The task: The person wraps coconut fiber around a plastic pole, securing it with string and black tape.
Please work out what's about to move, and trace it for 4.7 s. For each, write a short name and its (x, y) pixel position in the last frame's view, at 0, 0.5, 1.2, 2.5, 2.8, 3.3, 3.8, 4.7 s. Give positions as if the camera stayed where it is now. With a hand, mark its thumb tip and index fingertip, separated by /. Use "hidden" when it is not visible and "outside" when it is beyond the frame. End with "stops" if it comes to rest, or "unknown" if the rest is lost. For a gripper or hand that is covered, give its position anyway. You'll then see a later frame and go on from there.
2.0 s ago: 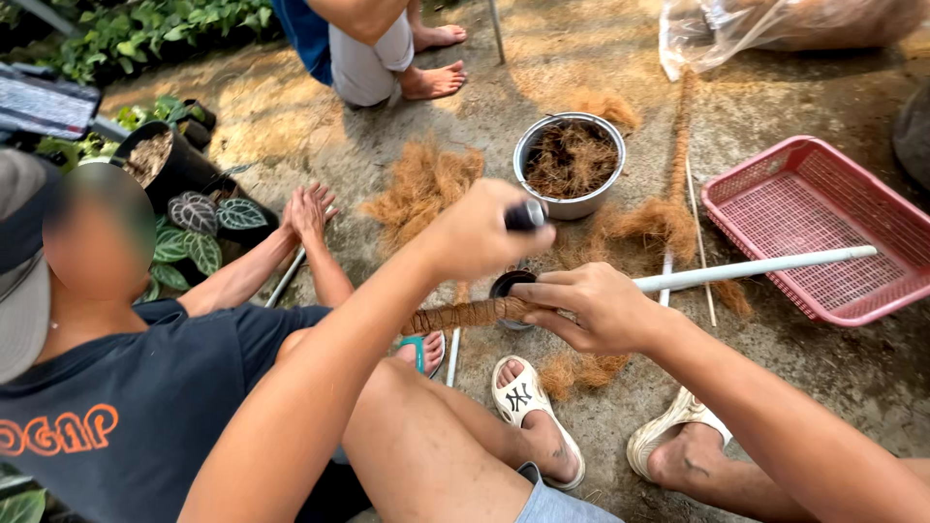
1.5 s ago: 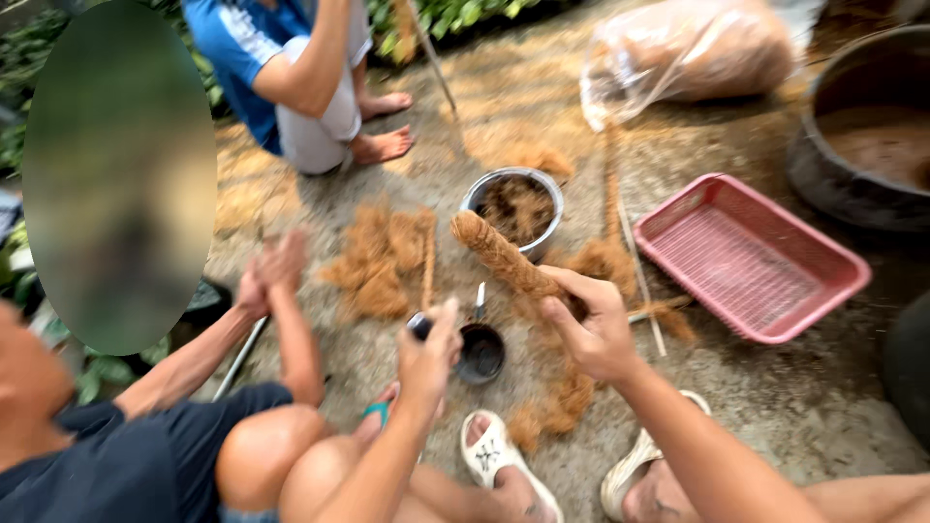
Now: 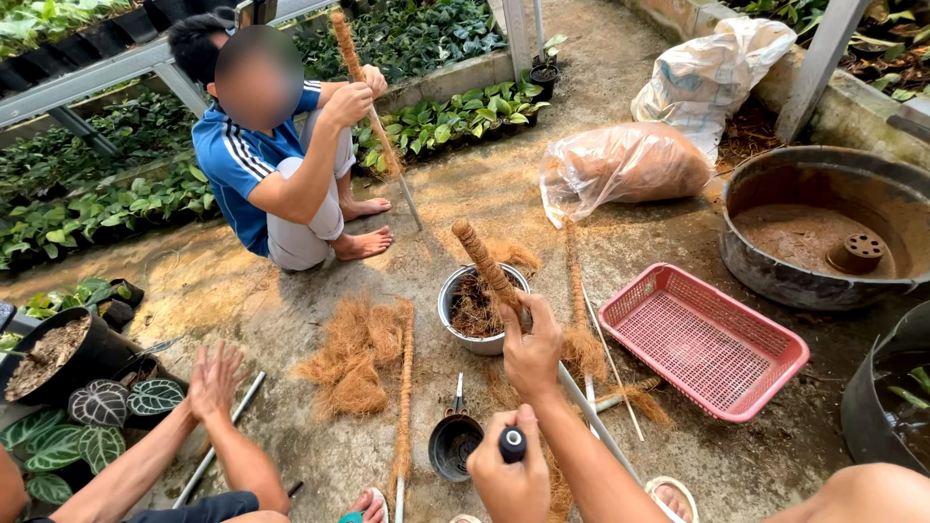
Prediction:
plastic pole wrapped in coconut fiber: (538, 337) (533, 340) (518, 362) (491, 406) (472, 416) stops
black thread spool: (511, 443) (519, 463) (551, 467) (548, 491) (552, 490) (547, 462) (546, 447) (579, 449)
left hand: (526, 409)/(525, 423) (531, 428)/(529, 440) (570, 440)/(564, 458) (561, 447)/(553, 470) (565, 447)/(557, 474) (564, 431)/(558, 453) (561, 415)/(555, 440) (342, 360)/(350, 352)
right hand: (502, 303)/(513, 298) (505, 320)/(505, 321) (500, 344)/(495, 339) (457, 422)/(447, 387) (456, 429)/(445, 386) (455, 440)/(449, 405) (441, 415)/(455, 394) (443, 419)/(447, 392)

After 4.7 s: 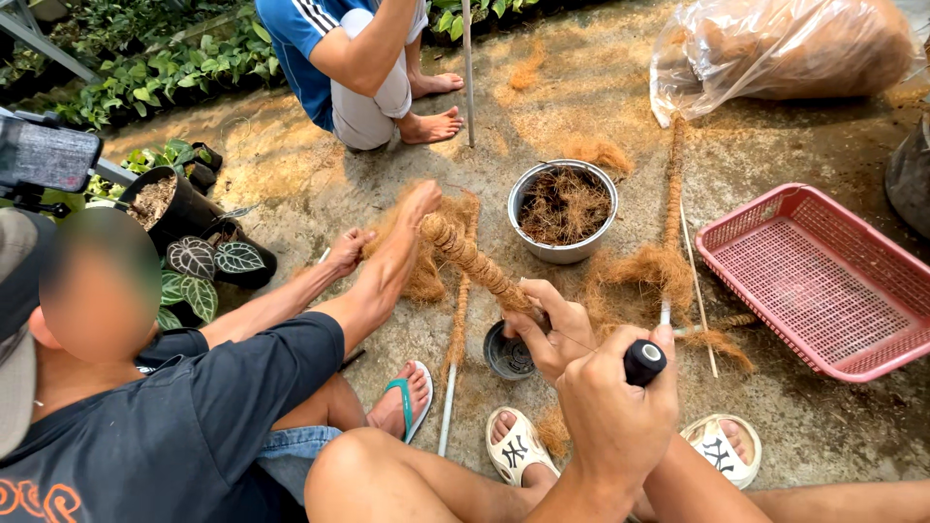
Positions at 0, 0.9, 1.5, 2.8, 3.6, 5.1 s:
plastic pole wrapped in coconut fiber: (541, 320) (553, 325) (564, 335) (582, 301) (541, 261) (485, 266)
black thread spool: (644, 362) (654, 366) (560, 412) (511, 350) (520, 261) (444, 258)
left hand: (406, 235)/(414, 228) (343, 206)/(356, 200) (486, 386)/(486, 372) (534, 312)/(520, 338) (545, 238)/(531, 261) (469, 236)/(469, 261)
right hand: (509, 311)/(516, 285) (529, 323)/(532, 298) (533, 343)/(541, 309) (552, 307)/(563, 282) (579, 221)/(577, 200) (651, 284)/(652, 281)

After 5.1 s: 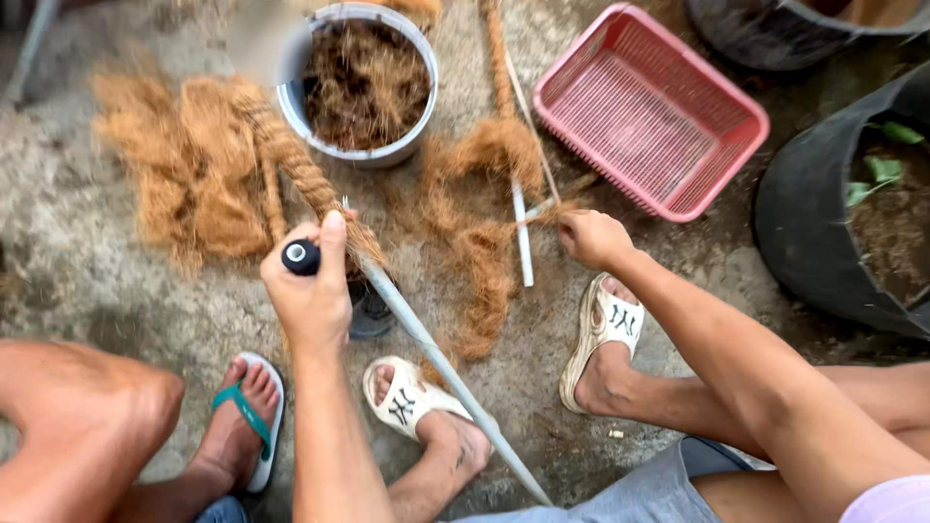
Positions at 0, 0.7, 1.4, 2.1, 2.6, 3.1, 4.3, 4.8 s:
plastic pole wrapped in coconut fiber: (366, 261) (377, 276) (367, 268) (371, 268) (441, 307) (535, 375) (561, 364) (561, 380)
black thread spool: (301, 257) (346, 279) (350, 265) (354, 259) (416, 291) (508, 336) (564, 330) (553, 343)
black-handled scissors: (346, 208) (404, 218) (406, 229) (407, 240) (465, 206) (784, 458) (664, 504) (663, 506)
left hand: (336, 220)/(341, 255) (362, 249)/(363, 278) (355, 236)/(353, 268) (362, 232)/(361, 261) (437, 251)/(428, 287) (549, 299)/(522, 342) (588, 300)/(572, 339) (584, 302)/(562, 337)
right hand: (561, 233)/(561, 229) (411, 262)/(425, 253) (429, 256)/(426, 238) (450, 265)/(453, 249) (483, 199)/(502, 184) (652, 239)/(666, 151) (693, 241)/(673, 180) (643, 249)/(668, 174)

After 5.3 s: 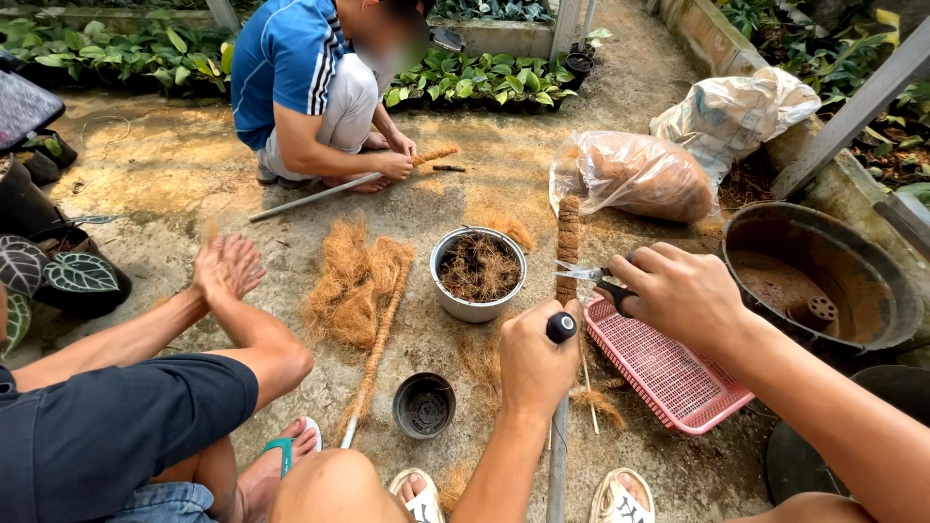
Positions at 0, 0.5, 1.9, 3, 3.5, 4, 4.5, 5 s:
plastic pole wrapped in coconut fiber: (564, 349) (606, 355) (582, 362) (577, 356) (584, 353) (597, 359) stops
black thread spool: (561, 327) (633, 342) (535, 338) (531, 337) (538, 335) (565, 339) (584, 343) (579, 342)
black-handled scissors: (600, 278) (680, 216) (655, 230) (633, 259) (651, 258) (652, 260) (666, 255) (646, 241)
left hand: (578, 303)/(567, 335) (617, 334)/(614, 329) (581, 329)/(570, 360) (575, 329)/(588, 346) (586, 324)/(588, 345) (608, 319)/(592, 355) stops
right hand: (623, 301)/(616, 263) (702, 251)/(696, 202) (702, 236)/(719, 219) (672, 276)/(652, 230) (690, 281)/(680, 244) (703, 275)/(689, 241) (714, 267)/(705, 233) (694, 268)/(680, 230)

